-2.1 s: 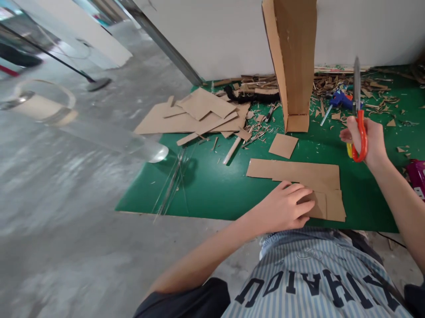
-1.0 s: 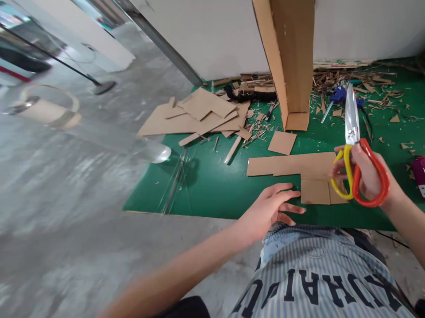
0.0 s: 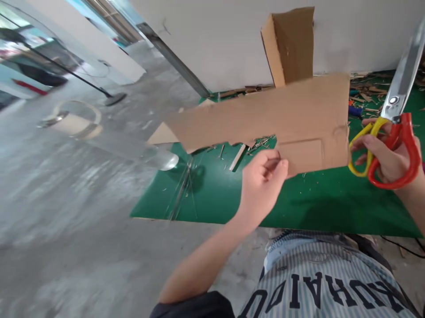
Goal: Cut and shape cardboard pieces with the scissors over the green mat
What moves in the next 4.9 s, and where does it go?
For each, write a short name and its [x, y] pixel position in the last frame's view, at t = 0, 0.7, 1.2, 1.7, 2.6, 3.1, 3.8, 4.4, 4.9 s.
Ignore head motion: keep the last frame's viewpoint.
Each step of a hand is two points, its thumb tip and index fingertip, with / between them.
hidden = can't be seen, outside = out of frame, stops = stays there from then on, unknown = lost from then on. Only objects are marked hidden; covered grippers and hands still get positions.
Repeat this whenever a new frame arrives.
scissors with red and yellow handles: [392, 124] [376, 104] [366, 116] [363, 116] [351, 120] [334, 131] stops
long notched cardboard sheet: [279, 113] [304, 50] [307, 78] [300, 84] [266, 31] [267, 33] [268, 48] [265, 44] [270, 48]
small cardboard rectangle: [302, 156] [334, 101] [331, 116] [326, 118] [295, 75] [296, 74] [298, 87] [296, 82] [297, 84]
left hand: [290, 161]/[288, 161] [321, 106]/[323, 96] [324, 122]/[325, 115] [325, 129]/[325, 113] [297, 90]/[294, 80] [296, 89]/[296, 81] [303, 99]/[303, 91] [299, 95]/[299, 85] [302, 96]/[301, 89]
right hand: [359, 138]/[360, 126] [340, 115]/[348, 111] [339, 120]/[346, 125] [336, 123]/[343, 125] [339, 139]/[334, 115] [324, 158]/[323, 124] [323, 141]/[323, 134] [322, 150]/[319, 129] [324, 150]/[319, 134]

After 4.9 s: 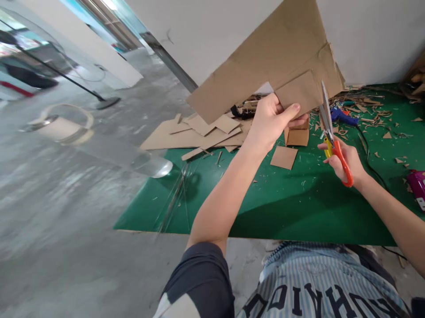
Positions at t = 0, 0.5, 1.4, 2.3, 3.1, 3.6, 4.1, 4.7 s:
scissors with red and yellow handles: [333, 141] [333, 140] [336, 138] [335, 140] [336, 140] [336, 140] [335, 142] [341, 135]
long notched cardboard sheet: [272, 60] [273, 61] [274, 67] hidden [281, 67] [287, 68] [283, 67] [262, 56]
small cardboard rectangle: [298, 94] [300, 95] [305, 101] hidden [309, 106] [308, 107] [309, 106] [298, 92]
left hand: [303, 105]/[302, 98] [303, 106]/[302, 98] [312, 111]/[308, 105] unknown
right hand: [324, 157]/[318, 141] [326, 155]/[320, 139] [326, 153]/[323, 139] [325, 146]/[325, 144] [325, 146]/[325, 145] [327, 145]/[325, 144] [324, 147]/[326, 144] [329, 146]/[327, 134]

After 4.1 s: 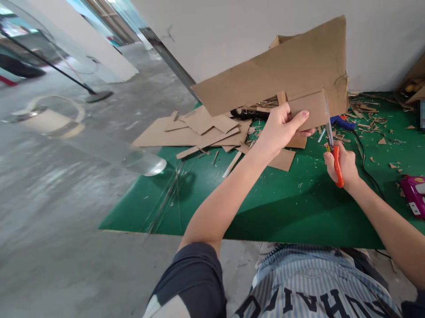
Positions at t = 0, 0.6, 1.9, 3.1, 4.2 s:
scissors with red and yellow handles: [333, 146] [339, 140] [358, 132] [359, 130] [329, 147]
long notched cardboard sheet: [286, 72] [265, 61] [301, 123] [298, 125] [264, 64]
small cardboard rectangle: [309, 110] [298, 95] [326, 137] [326, 139] [316, 184]
left hand: [315, 106]/[306, 109] [303, 95]/[297, 101] [349, 159]/[335, 165] [305, 129]/[303, 118] [255, 72]/[241, 60]
right hand: [322, 150]/[324, 148] [328, 150]/[326, 138] [331, 140]/[337, 132] [332, 142]/[338, 133] [320, 162]/[318, 146]

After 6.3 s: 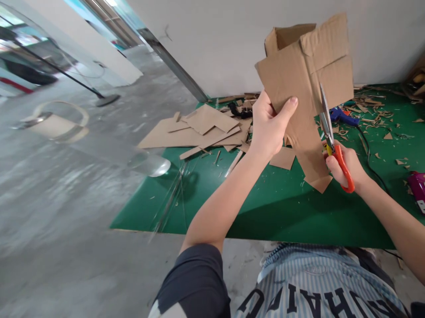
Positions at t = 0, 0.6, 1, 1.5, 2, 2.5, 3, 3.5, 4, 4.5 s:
scissors with red and yellow handles: [333, 144] [331, 144] [332, 144] [334, 144] [338, 147] [337, 144] [326, 162] [328, 168] stops
long notched cardboard sheet: [302, 91] [304, 92] [306, 92] [309, 94] [308, 93] [276, 72] [243, 49] [289, 101] [296, 111] [300, 109]
small cardboard rectangle: hidden hidden hidden hidden hidden [352, 149] [352, 149] [346, 154] [352, 136] [385, 90]
left hand: [297, 96]/[288, 92] [302, 98]/[292, 94] [304, 99]/[295, 92] [309, 104]/[300, 98] [308, 100]/[297, 98] [280, 78]/[269, 76] [246, 62]/[228, 56] [293, 103]/[286, 91] [301, 116]/[298, 100] [306, 110]/[296, 78]
right hand: [324, 155]/[319, 150] [324, 154]/[321, 152] [327, 148]/[327, 153] [326, 148]/[326, 148] [327, 150]/[328, 150] [325, 150]/[326, 147] [332, 168]/[327, 157] [348, 154]/[351, 148] [354, 138]/[359, 137] [365, 117]/[416, 71]

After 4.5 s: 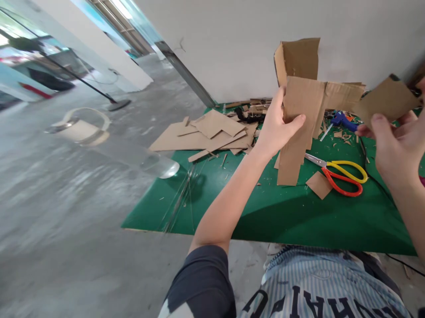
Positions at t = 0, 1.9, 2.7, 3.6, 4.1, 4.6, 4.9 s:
long notched cardboard sheet: [305, 115] [305, 141] [306, 132] [311, 178] [329, 127] [337, 131] [336, 131]
small cardboard rectangle: [386, 101] [312, 100] [315, 102] hidden [304, 114] [318, 128] [318, 127]
left hand: [311, 115]/[302, 85] [295, 97]/[300, 71] [309, 104]/[306, 77] [325, 142]/[311, 148] [307, 102]/[308, 111] [319, 122]/[321, 123] [318, 123]/[325, 121]
right hand: [368, 122]/[416, 80] [307, 122]/[308, 74] [335, 98]/[333, 97] [315, 138]/[318, 141] [324, 115]/[331, 92] [324, 122]/[328, 98] [325, 121]/[326, 99]

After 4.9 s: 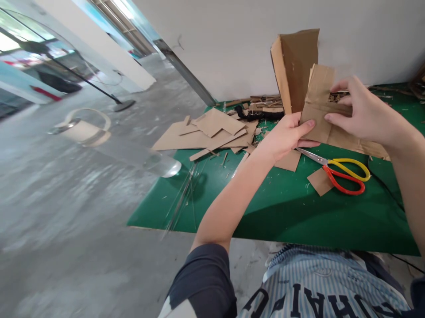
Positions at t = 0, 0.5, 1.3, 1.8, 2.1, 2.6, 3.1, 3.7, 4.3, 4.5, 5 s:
scissors with red and yellow handles: [334, 169] [336, 157] [338, 142] [335, 146] [331, 146] [332, 147] [333, 145] [334, 146] [335, 148] [339, 146] [341, 148]
long notched cardboard sheet: [337, 128] [312, 70] [290, 51] [311, 63] [322, 77] [328, 78] [332, 84] [335, 85] [338, 87] [341, 89] [343, 91]
small cardboard rectangle: [315, 124] [285, 88] [262, 79] [279, 92] [293, 101] [297, 103] [300, 106] [302, 106] [304, 109] [310, 111] [311, 112]
left hand: [318, 120]/[325, 117] [289, 88]/[283, 73] [261, 79]/[263, 83] [279, 91]/[280, 91] [292, 96]/[291, 100] [297, 98]/[297, 106] [302, 98]/[299, 109] [304, 100]/[301, 111] [307, 104]/[300, 123] [313, 108]/[304, 127] [312, 111]/[310, 125]

